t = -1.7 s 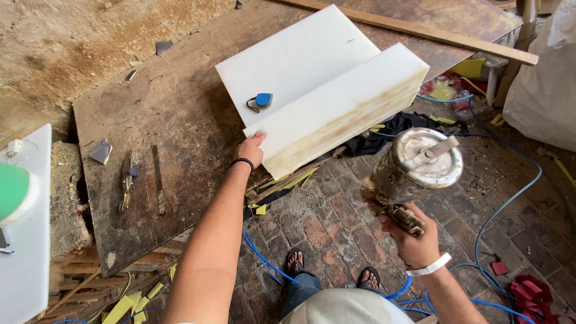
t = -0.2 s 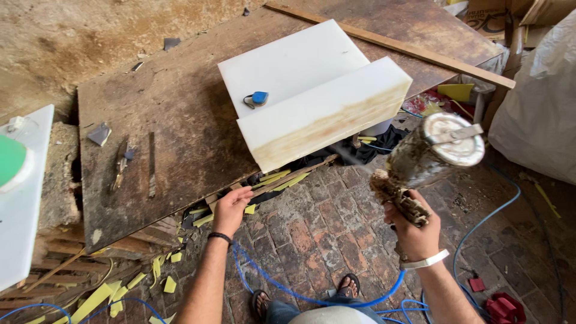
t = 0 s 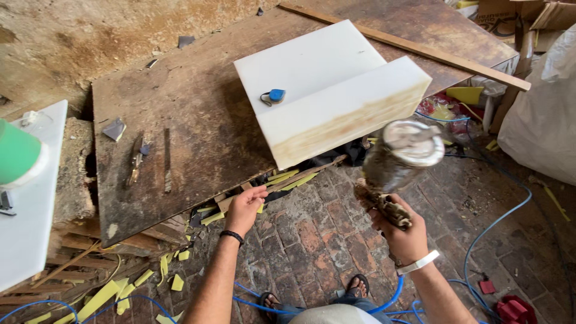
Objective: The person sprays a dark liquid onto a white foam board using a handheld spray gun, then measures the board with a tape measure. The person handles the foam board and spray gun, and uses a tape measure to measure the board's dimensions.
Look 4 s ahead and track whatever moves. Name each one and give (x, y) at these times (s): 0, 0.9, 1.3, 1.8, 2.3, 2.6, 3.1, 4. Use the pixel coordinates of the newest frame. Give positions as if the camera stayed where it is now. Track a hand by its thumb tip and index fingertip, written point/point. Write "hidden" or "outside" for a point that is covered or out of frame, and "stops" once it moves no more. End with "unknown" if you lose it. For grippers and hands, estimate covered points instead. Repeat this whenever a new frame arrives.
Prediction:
metal spray gun with canister: (398, 167) (181, 165) (109, 173) (84, 175) (77, 177) (72, 178) stops
narrow white foam strip: (344, 112) (344, 112) (344, 112) (344, 112) (344, 112) (344, 112) (347, 117) (350, 54)
left hand: (259, 199)/(263, 188) (180, 210)/(171, 200) (119, 211)/(110, 209) (93, 205)/(88, 204) (90, 204)/(86, 203) (143, 177)/(146, 171) (266, 132)/(272, 141) (267, 54)/(286, 67)
right hand: (374, 216)/(381, 194) (167, 212)/(185, 181) (129, 212)/(131, 198) (116, 214)/(124, 206) (122, 209)/(130, 202) (156, 200)/(166, 194) (266, 205)/(272, 200) (368, 156)/(369, 151)

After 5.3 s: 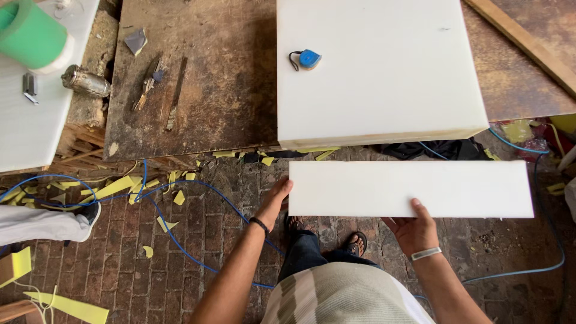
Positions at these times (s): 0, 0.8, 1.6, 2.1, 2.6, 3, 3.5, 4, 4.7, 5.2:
narrow white foam strip: (409, 189) (374, 170) (379, 167) (379, 166) (385, 160) (385, 158) (396, 157) (399, 158) (402, 160) (404, 162)
left hand: (291, 185)/(288, 174) (288, 163)/(288, 160) (290, 160)/(286, 159) (289, 158)/(287, 159) (288, 155)/(289, 159) (300, 150)/(283, 131) (337, 143)/(333, 125) (338, 143)/(334, 125) (389, 128)/(388, 112) (440, 118)/(436, 85)
right hand: (413, 198)/(402, 196) (379, 180)/(380, 180) (379, 176)/(380, 180) (380, 175)/(383, 181) (384, 170)/(388, 179) (384, 169)/(386, 180) (386, 166)/(384, 177) (386, 164)/(385, 176) (435, 164)/(424, 174) (485, 164)/(483, 174)

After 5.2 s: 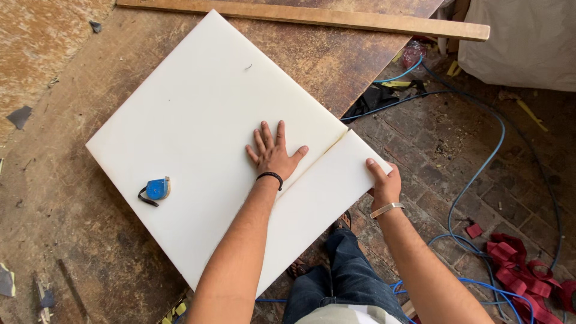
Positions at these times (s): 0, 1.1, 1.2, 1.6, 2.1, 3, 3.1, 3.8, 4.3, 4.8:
narrow white foam strip: (311, 209) (309, 207) (309, 205) (312, 198) (321, 182) (310, 199) (309, 200) (305, 203) (301, 217) (306, 209)
left hand: (305, 149)/(279, 122) (305, 150)/(278, 124) (305, 149)/(281, 122) (327, 107)/(317, 89) (325, 107)/(317, 90) (325, 109)/(316, 95) (326, 108)/(316, 95) (331, 109)/(319, 94) (347, 136)/(333, 122) (338, 156)/(318, 140)
right hand: (370, 160)/(379, 160) (361, 157)/(370, 158) (361, 157)/(369, 151) (365, 160)/(365, 145) (363, 162)/(362, 141) (371, 144)/(361, 137) (368, 146)/(360, 138) (354, 147)/(360, 129) (351, 139)/(346, 133) (357, 150)/(349, 124)

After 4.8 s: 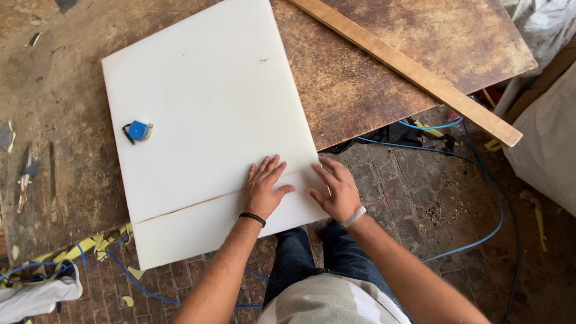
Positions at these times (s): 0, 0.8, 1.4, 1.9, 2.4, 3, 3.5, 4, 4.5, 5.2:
narrow white foam strip: (234, 220) (232, 219) (225, 223) (222, 222) (220, 222) (212, 224) (229, 219) (224, 220) (236, 216) (234, 218)
left hand: (295, 186)/(286, 161) (250, 191)/(248, 187) (163, 237)/(138, 239) (142, 236)/(161, 232) (145, 232)/(164, 229) (147, 225)/(137, 211) (183, 222)/(182, 194) (186, 211)/(183, 189) (206, 211)/(210, 187) (223, 195)/(221, 160)
right hand: (311, 191)/(316, 165) (260, 193)/(256, 183) (216, 210)/(211, 189) (164, 224)/(158, 198) (162, 230)/(162, 197) (180, 227)/(188, 226) (217, 235)/(217, 261) (206, 234)/(208, 256) (227, 220)/(230, 237) (259, 229)/(256, 257)

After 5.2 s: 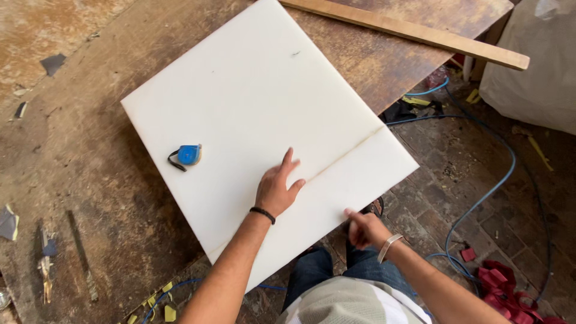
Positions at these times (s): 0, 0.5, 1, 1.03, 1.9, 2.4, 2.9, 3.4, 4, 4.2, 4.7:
blue tape measure: (188, 155) (188, 155) (188, 155) (188, 155) (188, 155) (188, 155) (187, 153) (197, 221) (342, 136) (376, 109) (398, 92)
left hand: (307, 183)/(295, 149) (363, 164)/(346, 128) (372, 130)/(336, 104) (373, 130)/(336, 103) (331, 161)/(311, 146) (245, 209)/(232, 203) (171, 249)/(172, 243) (200, 223)/(208, 217) (201, 232)/(192, 235) (206, 232)/(194, 235) (207, 235)/(194, 239)
right hand: (349, 208)/(356, 238) (381, 183)/(385, 208) (400, 165)/(400, 156) (396, 166)/(399, 153) (385, 127)/(385, 116) (287, 184)/(281, 167) (195, 172)/(187, 150) (198, 224)/(200, 209) (326, 152)/(330, 138) (362, 125)/(370, 102) (388, 107)/(389, 86)

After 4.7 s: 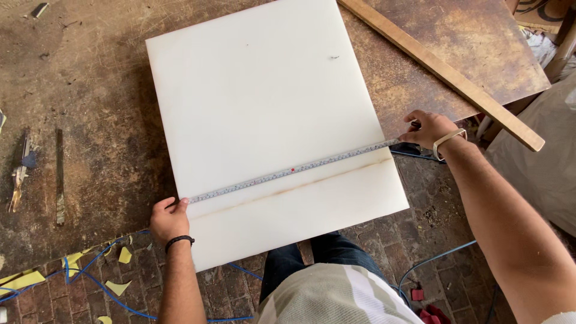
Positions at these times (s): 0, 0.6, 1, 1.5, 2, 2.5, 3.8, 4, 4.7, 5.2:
blue tape measure: (414, 131) (409, 130) (405, 122) (375, 45) (359, 24) (366, 23) (352, 145) (332, 187) (304, 187) (318, 230)
left hand: (186, 201)/(172, 200) (185, 200)/(171, 200) (180, 190)/(163, 190) (160, 108)/(147, 109) (159, 87)/(150, 91) (159, 86)/(151, 90) (156, 75)/(148, 72) (217, 81)/(205, 71) (287, 133)/(275, 108) (287, 138)/(276, 111)
right hand: (399, 142)/(408, 121) (400, 140)/(402, 124) (395, 130)/(398, 113) (367, 52)/(372, 39) (347, 33)/(357, 14) (353, 34)/(364, 16) (333, 144)/(333, 149) (321, 171)/(320, 179) (301, 170)/(299, 178) (311, 208)/(310, 220)

